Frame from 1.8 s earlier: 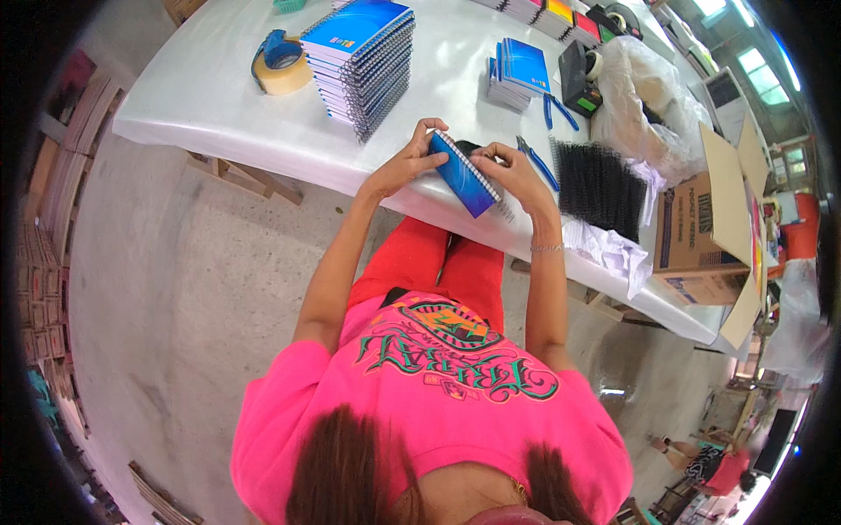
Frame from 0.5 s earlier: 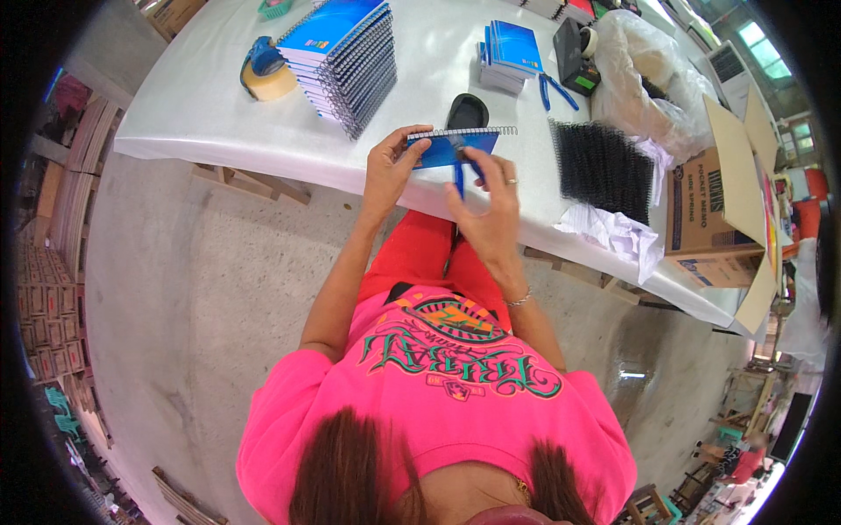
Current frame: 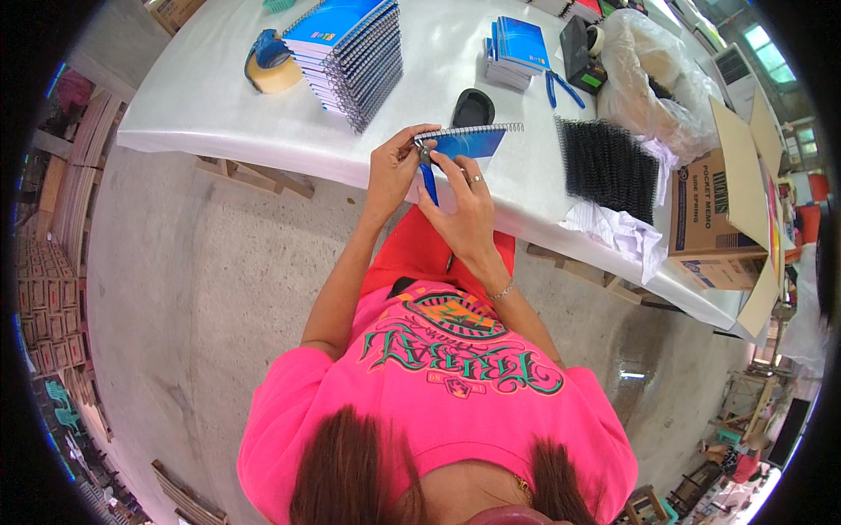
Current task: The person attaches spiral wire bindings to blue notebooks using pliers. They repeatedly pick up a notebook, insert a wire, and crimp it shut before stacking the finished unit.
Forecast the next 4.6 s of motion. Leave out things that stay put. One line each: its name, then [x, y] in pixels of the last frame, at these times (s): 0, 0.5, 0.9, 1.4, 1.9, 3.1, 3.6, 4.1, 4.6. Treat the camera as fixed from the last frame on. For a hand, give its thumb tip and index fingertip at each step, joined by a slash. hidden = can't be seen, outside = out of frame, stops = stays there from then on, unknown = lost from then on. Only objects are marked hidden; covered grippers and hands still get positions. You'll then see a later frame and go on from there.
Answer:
blue spiral notebook: [463, 143] [461, 141] [459, 140] [421, 110] outside [338, 16] stops
blue-handled pliers: [428, 172] [428, 178] [435, 195] [534, 134] [530, 135] [533, 141] [542, 140] stops
left hand: [426, 145]/[435, 126] [422, 144]/[432, 127] [417, 148]/[430, 128] [377, 112]/[368, 87] outside outside/[405, 5] [404, 20]/[396, 12] [402, 17]/[399, 11] [413, 7]/outside
right hand: [428, 190]/[438, 154] [427, 189]/[436, 156] [440, 182]/[434, 167] [521, 141]/[529, 126] [522, 139]/[530, 125] [534, 127]/[538, 115] [542, 67]/[544, 57] [551, 77]/[552, 68] [537, 61]/[546, 55]

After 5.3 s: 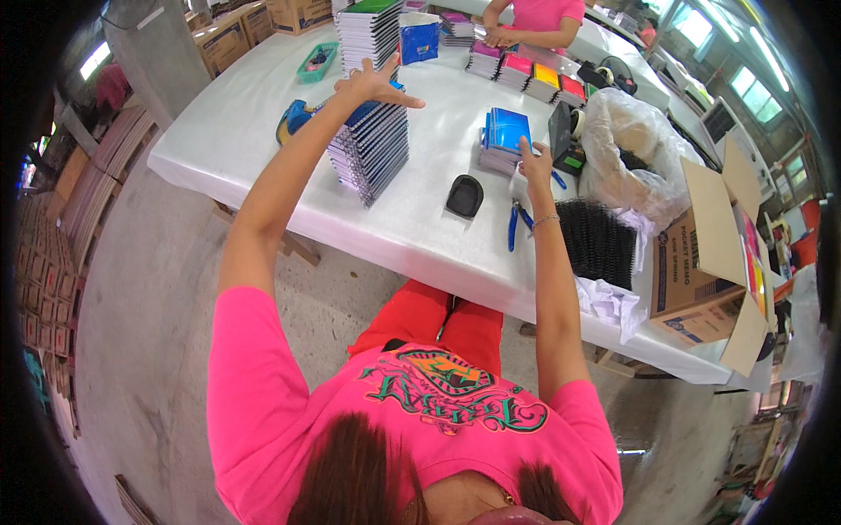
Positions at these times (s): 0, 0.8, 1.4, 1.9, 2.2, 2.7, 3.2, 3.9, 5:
blue spiral notebook: [509, 131] [512, 154] [440, 221] [440, 219] [442, 217] [440, 220] stops
black spiral wire coil: hidden hidden hidden hidden [642, 265] [617, 239] [504, 243] stops
left hand: [420, 112]/[404, 56] [476, 169]/[462, 123] [432, 236]/[453, 223] [443, 238]/[461, 220] [481, 244]/[465, 221] [476, 241]/[462, 227] [476, 242]/[471, 228] stops
right hand: [524, 142]/[532, 148] [523, 188]/[524, 187] [627, 283]/[639, 283] [625, 285]/[633, 283] [641, 283]/[646, 283] [626, 245]/[626, 236] [486, 237]/[489, 228] stops

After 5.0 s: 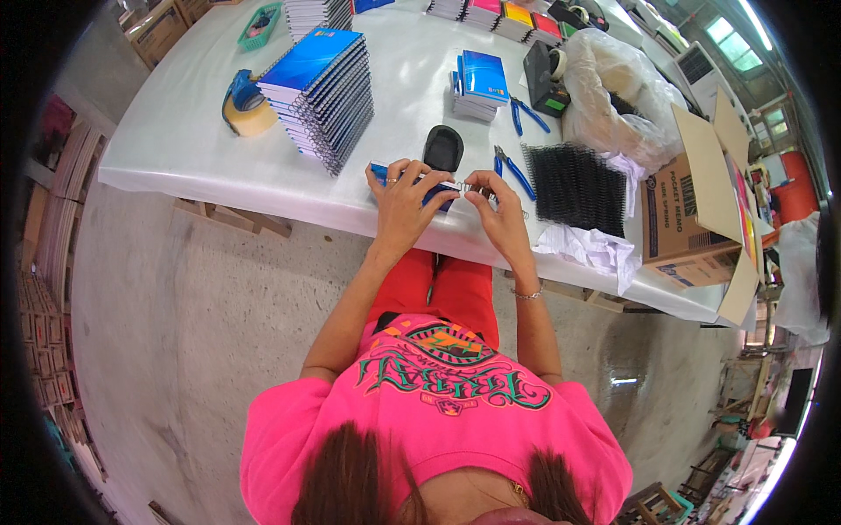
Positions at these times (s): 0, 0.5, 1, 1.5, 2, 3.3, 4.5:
black rubber pad: [443, 148] [443, 148] [443, 148] [443, 148] [443, 148] [476, 197] [462, 181]
black spiral wire coil: [488, 197] [487, 196] [491, 199] [494, 197] [488, 196] [472, 225] [463, 211]
left hand: [455, 197]/[448, 182] [454, 196]/[448, 182] [450, 192]/[452, 173] [439, 189]/[445, 167] [422, 191]/[395, 165] [426, 198]/[395, 140] [437, 200]/[401, 132]
right hand: [469, 195]/[472, 183] [470, 193]/[472, 182] [469, 193]/[468, 187] [461, 186]/[464, 180] [450, 186]/[453, 179] [504, 199]/[496, 198] [469, 181]/[476, 181]

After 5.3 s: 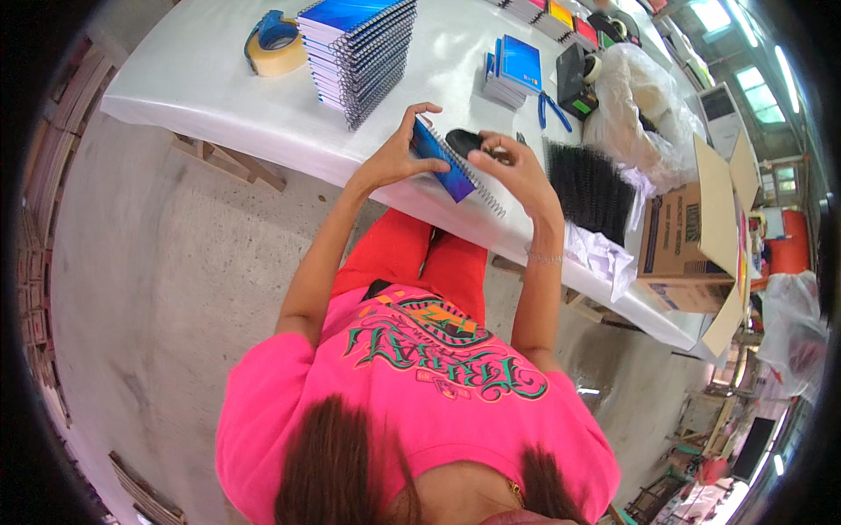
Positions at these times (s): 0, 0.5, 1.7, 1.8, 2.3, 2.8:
blue-handled pliers: [523, 143] [523, 143] [482, 163] [456, 166] [419, 178] [415, 180]
black rubber pad: [469, 143] [454, 132] [477, 130] stops
black spiral wire coil: [468, 172] [456, 164] [462, 144] [462, 144] [461, 139] [458, 135]
left hand: [449, 170]/[435, 105] [447, 173]/[436, 111] [427, 141]/[423, 131] [428, 142]/[423, 131] [411, 144]/[420, 133] [409, 146]/[418, 132]
right hand: [474, 149]/[480, 151] [461, 145]/[467, 145] [459, 184]/[494, 145] [435, 192]/[467, 148] [409, 203]/[432, 157] [408, 206]/[426, 160]

